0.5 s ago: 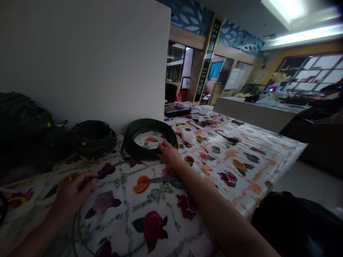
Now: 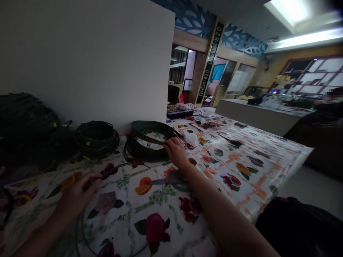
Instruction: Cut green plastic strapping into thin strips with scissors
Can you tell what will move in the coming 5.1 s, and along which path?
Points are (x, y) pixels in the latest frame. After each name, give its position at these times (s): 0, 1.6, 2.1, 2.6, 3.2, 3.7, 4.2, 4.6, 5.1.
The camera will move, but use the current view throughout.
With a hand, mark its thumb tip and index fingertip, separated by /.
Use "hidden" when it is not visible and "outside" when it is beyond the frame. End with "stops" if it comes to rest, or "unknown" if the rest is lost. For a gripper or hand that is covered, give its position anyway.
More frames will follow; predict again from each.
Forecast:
large coil of green strapping: (152, 141) hidden hidden (151, 141) (151, 142) (151, 142) (150, 143) (159, 110) (179, 15)
thin curved green strapping strip: (88, 194) (95, 190) (96, 189) (90, 202) (88, 203) (89, 204) (91, 199) (90, 205) (90, 205)
left hand: (101, 179)/(100, 176) (104, 182)/(103, 180) (104, 182)/(104, 181) (105, 182)/(105, 180) stops

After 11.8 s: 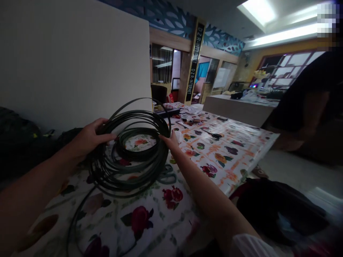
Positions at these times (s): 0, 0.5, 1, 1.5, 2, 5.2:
large coil of green strapping: (131, 151) (133, 149) (134, 146) (134, 142) (138, 110) hidden
left hand: (119, 136)/(116, 126) (125, 130)/(123, 122) (119, 128)/(118, 124) (118, 126)/(112, 114) (100, 114)/(107, 119) unknown
right hand: (161, 135)/(168, 128) (157, 138)/(157, 135) (152, 132)/(152, 131) (156, 125)/(157, 127) (172, 106)/(178, 105) (163, 103)/(150, 110)

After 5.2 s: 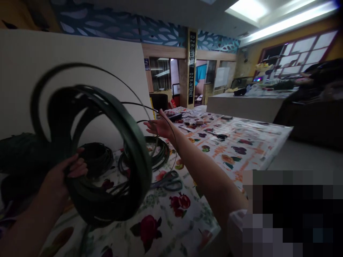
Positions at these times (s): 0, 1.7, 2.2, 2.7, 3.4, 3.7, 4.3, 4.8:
large coil of green strapping: hidden (168, 78) (159, 118) (153, 141) (154, 150) (155, 144) (169, 141) (205, 103)
right hand: (161, 112)/(149, 120) (202, 86)/(207, 85) (194, 114)/(201, 113) (191, 128)/(188, 123) (183, 137)/(188, 137) (183, 131)/(187, 127) (197, 128)/(194, 121) (227, 126)/(234, 123)

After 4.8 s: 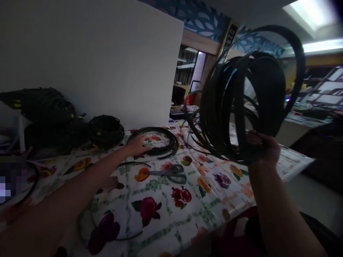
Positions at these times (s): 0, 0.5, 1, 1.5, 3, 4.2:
large coil of green strapping: (241, 106) (222, 111) (221, 116) (248, 111) (237, 120) (225, 119)
small coil of green strapping: (154, 143) (154, 142) (153, 142) (152, 141) (153, 141) (149, 128)
left hand: (153, 147)/(151, 141) (153, 156)/(155, 151) (165, 156)/(160, 149) (165, 154)/(164, 149) (174, 153)/(168, 150) (165, 135)/(159, 138)
right hand: (258, 136)/(267, 136) (237, 137)/(242, 142) (239, 141)/(245, 143) (260, 143)/(265, 147) (247, 148)/(250, 145) (236, 145)/(240, 145)

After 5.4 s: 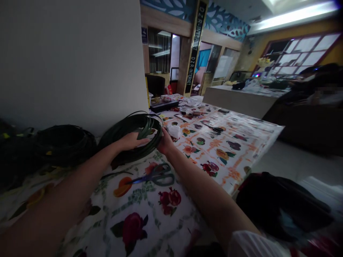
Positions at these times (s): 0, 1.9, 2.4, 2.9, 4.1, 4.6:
large coil of green strapping: (131, 139) (126, 124) (127, 123) (129, 124) (135, 140) (134, 142)
long green strapping piece: hidden (181, 129) (156, 131) (167, 126) hidden hidden
left hand: (149, 140)/(146, 138) (130, 125)/(125, 118) (131, 125)/(125, 119) (133, 128)/(127, 118) (156, 149)/(153, 143) (149, 153)/(147, 147)
right hand: (160, 128)/(154, 130) (178, 126)/(178, 127) (162, 129)/(160, 130) (169, 121)/(168, 120) unknown

